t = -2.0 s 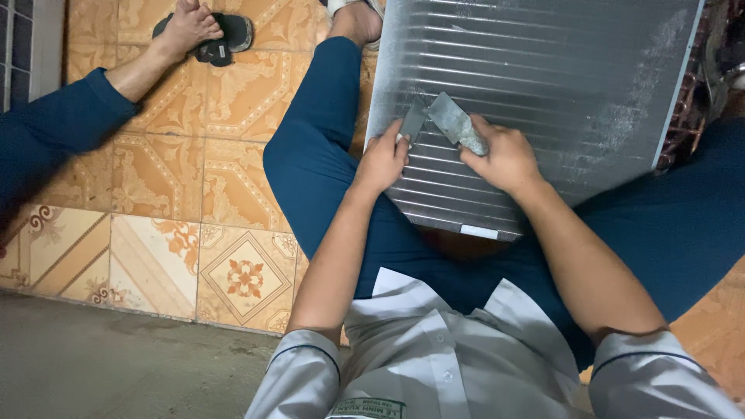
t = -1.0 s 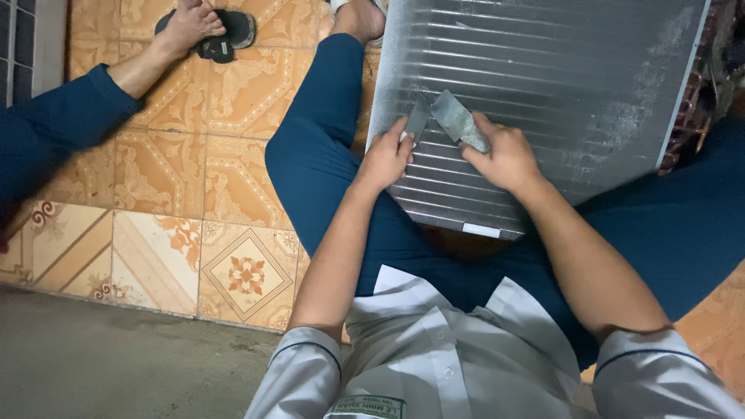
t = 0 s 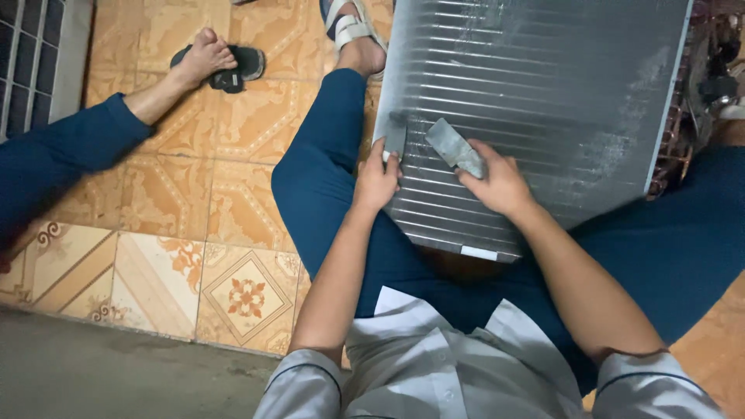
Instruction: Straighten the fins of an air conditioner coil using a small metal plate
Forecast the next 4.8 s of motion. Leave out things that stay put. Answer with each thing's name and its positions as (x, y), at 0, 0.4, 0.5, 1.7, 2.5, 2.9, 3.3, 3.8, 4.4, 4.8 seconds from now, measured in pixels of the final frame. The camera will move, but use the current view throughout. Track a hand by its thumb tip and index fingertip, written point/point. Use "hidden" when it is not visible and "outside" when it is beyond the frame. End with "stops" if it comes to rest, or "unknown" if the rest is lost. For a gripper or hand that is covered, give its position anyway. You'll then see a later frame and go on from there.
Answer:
narrow dark metal plate: (395, 139) (402, 141) (402, 142) (404, 154) (405, 152) (406, 153) (406, 155) (384, 131) (404, 153) (404, 152)
wide light gray metal plate: (455, 148) (448, 153) (448, 154) (448, 154) (442, 157) (442, 159) (437, 162) (454, 133) (439, 160) (441, 160)
left hand: (394, 158)/(391, 142) (398, 162)/(396, 146) (398, 163)/(395, 147) (398, 171)/(397, 156) (399, 172)/(397, 157) (400, 172)/(400, 157) (406, 174)/(408, 169) (385, 154)/(390, 147) (400, 171)/(405, 166) (398, 171)/(405, 167)
right hand: (461, 176)/(471, 144) (457, 180)/(465, 153) (457, 181)/(464, 154) (459, 179)/(464, 152) (444, 173)/(450, 160) (449, 176)/(454, 164) (440, 177)/(440, 160) (457, 149)/(458, 127) (442, 172)/(441, 159) (444, 172)/(443, 158)

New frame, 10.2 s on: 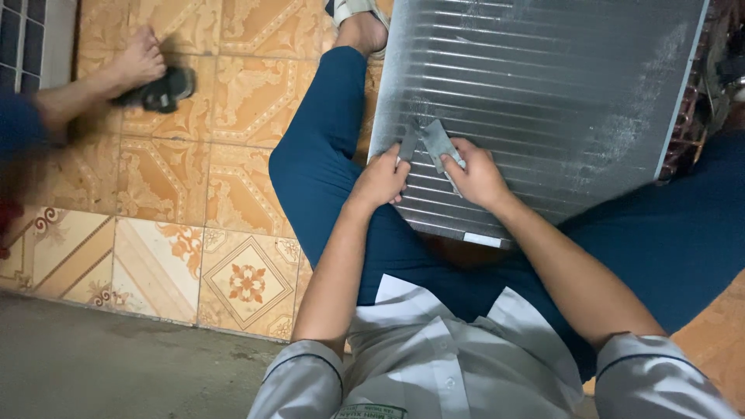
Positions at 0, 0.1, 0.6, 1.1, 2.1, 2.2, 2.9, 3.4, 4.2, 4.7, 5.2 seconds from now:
narrow dark metal plate: (407, 143) (407, 143) (406, 148) (407, 148) (408, 140) (408, 141) (405, 137) (406, 141) (395, 127) (407, 139) (407, 139)
wide light gray metal plate: (441, 149) (441, 149) (439, 153) (439, 154) (434, 146) (434, 147) (440, 143) (437, 146) (449, 128) (438, 147) (438, 147)
left hand: (403, 165)/(406, 168) (404, 166)/(407, 169) (404, 167)/(405, 164) (403, 167)/(405, 167) (404, 165)/(406, 155) (404, 165)/(406, 153) (401, 158)/(406, 155) (404, 161)/(406, 159) (393, 149)/(398, 144) (403, 159)/(408, 163) (401, 159)/(406, 164)
right hand: (444, 159)/(444, 146) (444, 158)/(444, 146) (441, 162)/(442, 151) (445, 162)/(443, 154) (432, 163)/(432, 144) (435, 160)/(434, 143) (442, 155)/(441, 139) (436, 156)/(437, 142) (447, 142)/(446, 124) (440, 155)/(440, 142) (441, 156)/(439, 144)

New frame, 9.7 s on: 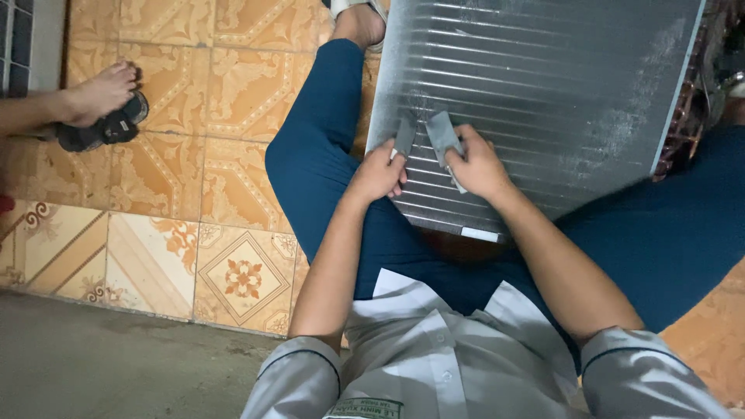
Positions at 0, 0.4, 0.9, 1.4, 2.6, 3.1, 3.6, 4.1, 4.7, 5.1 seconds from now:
left hand: (399, 157)/(397, 150) (404, 162)/(407, 161) (404, 159)/(407, 163) (403, 159)/(405, 166) (405, 166)/(405, 173) (403, 160)/(403, 158) (406, 160)/(406, 164) stops

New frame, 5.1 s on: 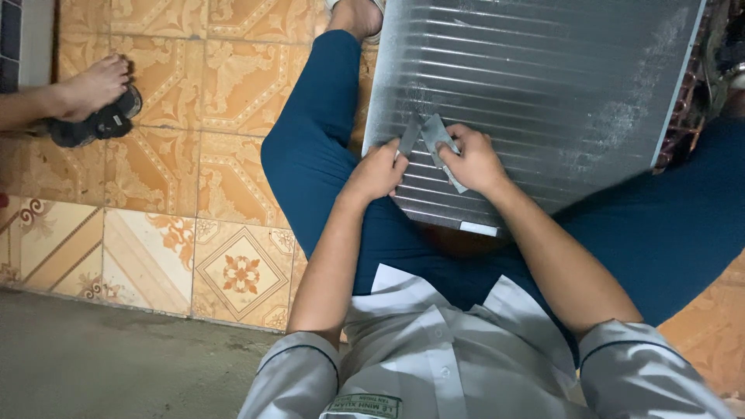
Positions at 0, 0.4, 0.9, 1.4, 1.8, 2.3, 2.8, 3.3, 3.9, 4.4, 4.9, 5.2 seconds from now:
right hand: (440, 150)/(442, 141) (443, 150)/(443, 142) (442, 148)/(442, 139) (439, 147)/(437, 133) (449, 145)/(448, 135) (442, 152)/(439, 144) (439, 154)/(439, 144) (435, 154)/(437, 142) (439, 152)/(443, 141) (439, 151)/(443, 140) (436, 151)/(438, 138) (448, 140)/(449, 127)

